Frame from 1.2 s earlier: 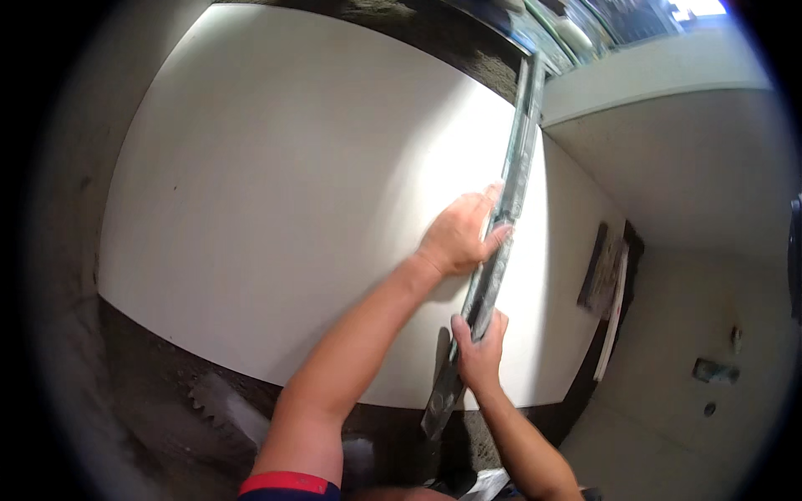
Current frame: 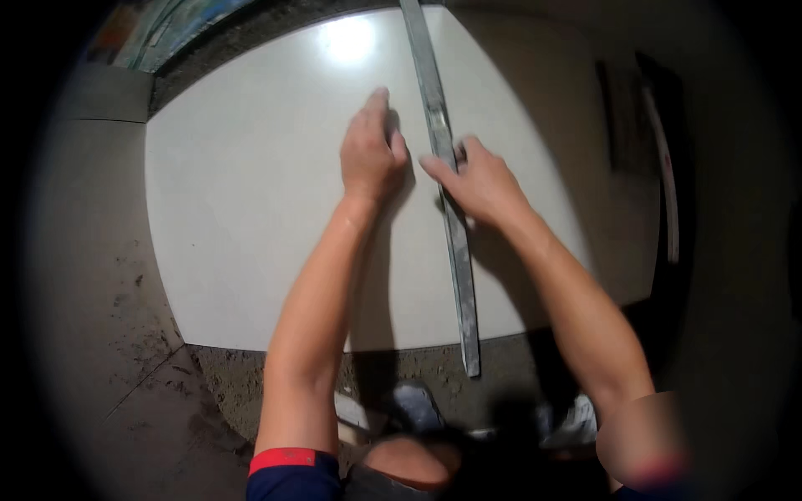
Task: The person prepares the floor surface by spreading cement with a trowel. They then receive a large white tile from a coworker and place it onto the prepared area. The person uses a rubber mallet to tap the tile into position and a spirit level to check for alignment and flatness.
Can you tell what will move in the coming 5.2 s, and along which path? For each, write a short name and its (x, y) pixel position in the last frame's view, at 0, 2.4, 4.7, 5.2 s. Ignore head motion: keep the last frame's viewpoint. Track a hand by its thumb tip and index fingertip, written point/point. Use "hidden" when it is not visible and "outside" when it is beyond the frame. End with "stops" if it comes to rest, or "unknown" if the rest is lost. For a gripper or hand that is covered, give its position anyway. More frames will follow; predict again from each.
long metal spirit level: (440, 132) (524, 255) (623, 245) (622, 253)
right hand: (429, 164)/(462, 163) (502, 370)/(532, 353) (617, 276)/(625, 273) (612, 281)/(619, 281)

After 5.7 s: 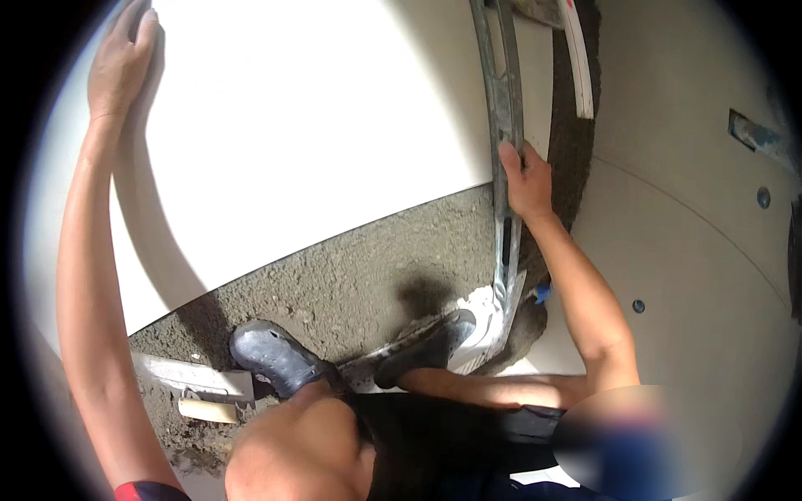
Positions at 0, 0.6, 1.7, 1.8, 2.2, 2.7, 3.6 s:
long metal spirit level: (504, 100) (493, 90) (480, 56) (498, 1) hidden outside (203, 216)
right hand: (502, 145)/(504, 146) (555, 156)/(544, 168) (594, 294)/(586, 258) (607, 288)/(595, 243) unknown

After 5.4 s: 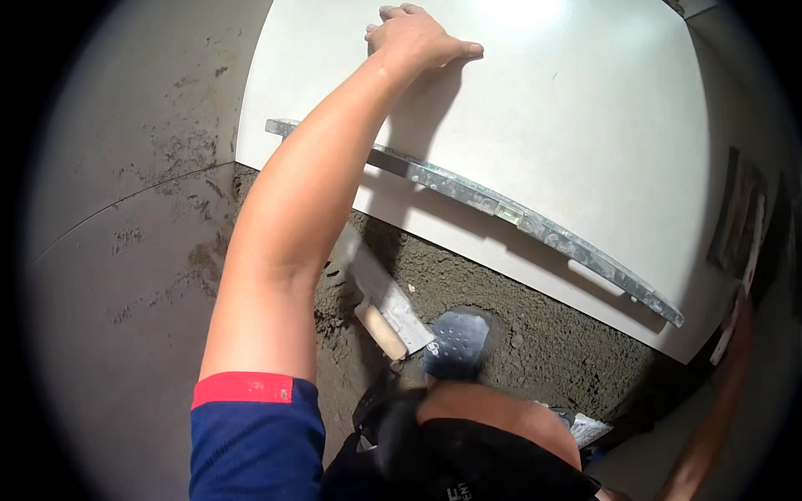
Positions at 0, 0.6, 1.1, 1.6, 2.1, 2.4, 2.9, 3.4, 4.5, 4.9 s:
flat rubber tile mallet with long handle: (739, 219) (718, 180) (696, 172) (702, 148) (730, 172) (737, 179) (710, 288) (696, 285) (645, 97) outside
left hand: (473, 55)/(407, 23) (474, 46)/(411, 16) (587, 123)/(540, 38) (575, 125)/(543, 39) (576, 123)/(548, 36) (568, 118)/(540, 31) (553, 108)/(536, 26) (549, 104)/(534, 23) (438, 69)/(387, 13) (406, 71)/(349, 28)
right hand: (744, 294)/(735, 287) (742, 233)/(731, 243) (730, 223)/(715, 244) (739, 206)/(717, 226) (753, 223)/(736, 240) (757, 243)/(734, 254) (713, 347)/(694, 343) (701, 339)/(679, 343) (688, 133)/(676, 156) outside/(609, 16)

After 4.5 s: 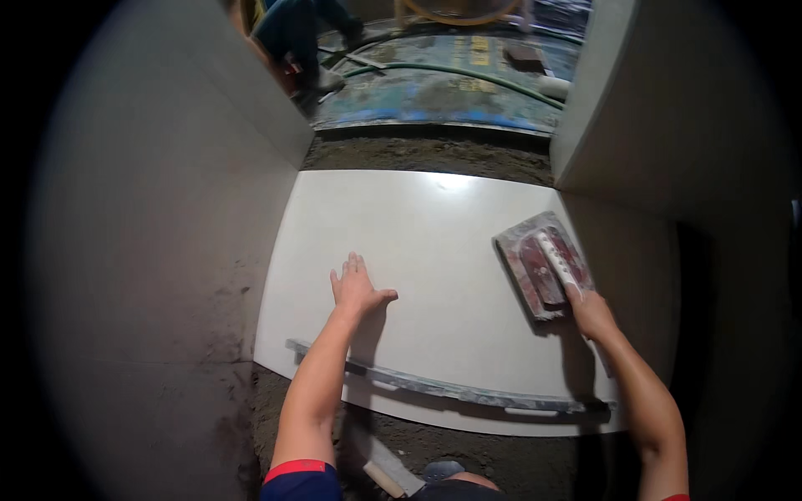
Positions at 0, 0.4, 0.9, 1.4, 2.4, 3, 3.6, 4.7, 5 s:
flat rubber tile mallet with long handle: (544, 266) (427, 186) (386, 188) (404, 209) (523, 242) (635, 273) (653, 265) (383, 211) (501, 245)
left hand: (398, 297)/(362, 255) (378, 299)/(337, 264) (384, 297)/(342, 261) (379, 298)/(339, 263) (370, 298)/(336, 262) (366, 295)/(333, 260) (363, 295)/(328, 260) (383, 290)/(340, 257) (373, 292)/(331, 260)
right hand: (567, 283)/(570, 300) (471, 226)/(487, 247) (416, 216)/(439, 234) (439, 242)/(458, 257) (558, 256)/(565, 285) (650, 290)/(641, 316) (668, 291)/(655, 317) (407, 208)/(424, 228) (543, 284)/(555, 303)

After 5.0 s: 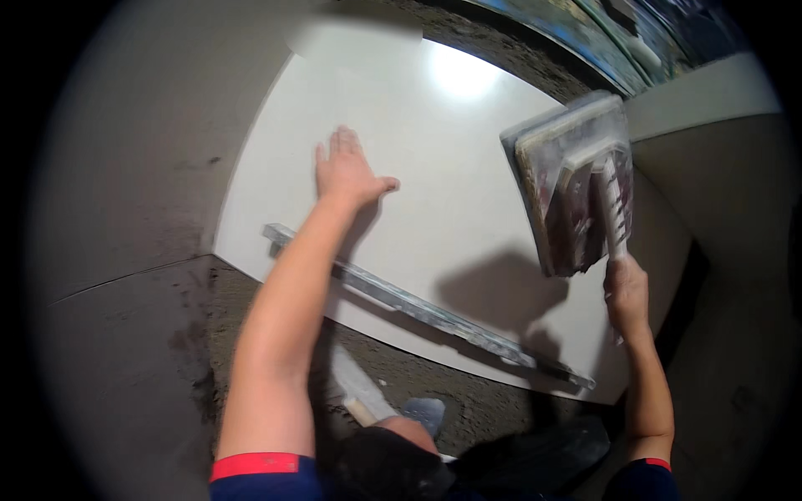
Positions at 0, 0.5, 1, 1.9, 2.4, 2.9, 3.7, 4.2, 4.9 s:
flat rubber tile mallet with long handle: (576, 188) (610, 321) (614, 364) (626, 330) (628, 315) (675, 253) (486, 131) (465, 130) (633, 336)
left hand: (392, 181)/(348, 128) (426, 185)/(381, 136) (465, 206)/(434, 152) (500, 215)/(465, 154) (470, 201)/(444, 144) (401, 177)/(364, 130) (422, 183)/(378, 135) (405, 187)/(363, 139) (583, 297)/(570, 233)
right hand: (611, 253)/(605, 272) (630, 353)/(619, 360) (626, 393)/(613, 403) (636, 360)/(626, 367) (646, 355)/(634, 359) (681, 324)/(662, 335) (524, 148)/(536, 174) (500, 146)/(513, 182) (639, 368)/(634, 367)

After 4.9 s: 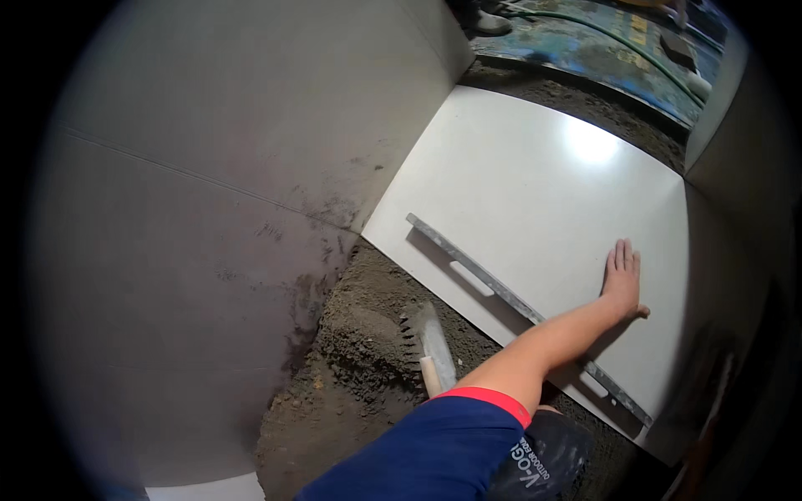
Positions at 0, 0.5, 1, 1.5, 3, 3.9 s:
flat rubber tile mallet with long handle: (708, 382) (693, 404) (683, 419) (693, 413) (703, 363) (737, 304)
left hand: (646, 322)/(632, 259) (622, 305)/(610, 242) (607, 297)/(595, 236) (605, 292)/(590, 231) (613, 306)/(600, 243) (614, 302)/(602, 236)
right hand: (709, 419)/(706, 421) (684, 442)/(664, 454) (669, 453)/(648, 460) (672, 456)/(648, 464) (704, 393)/(685, 402) (687, 440)/(684, 438)

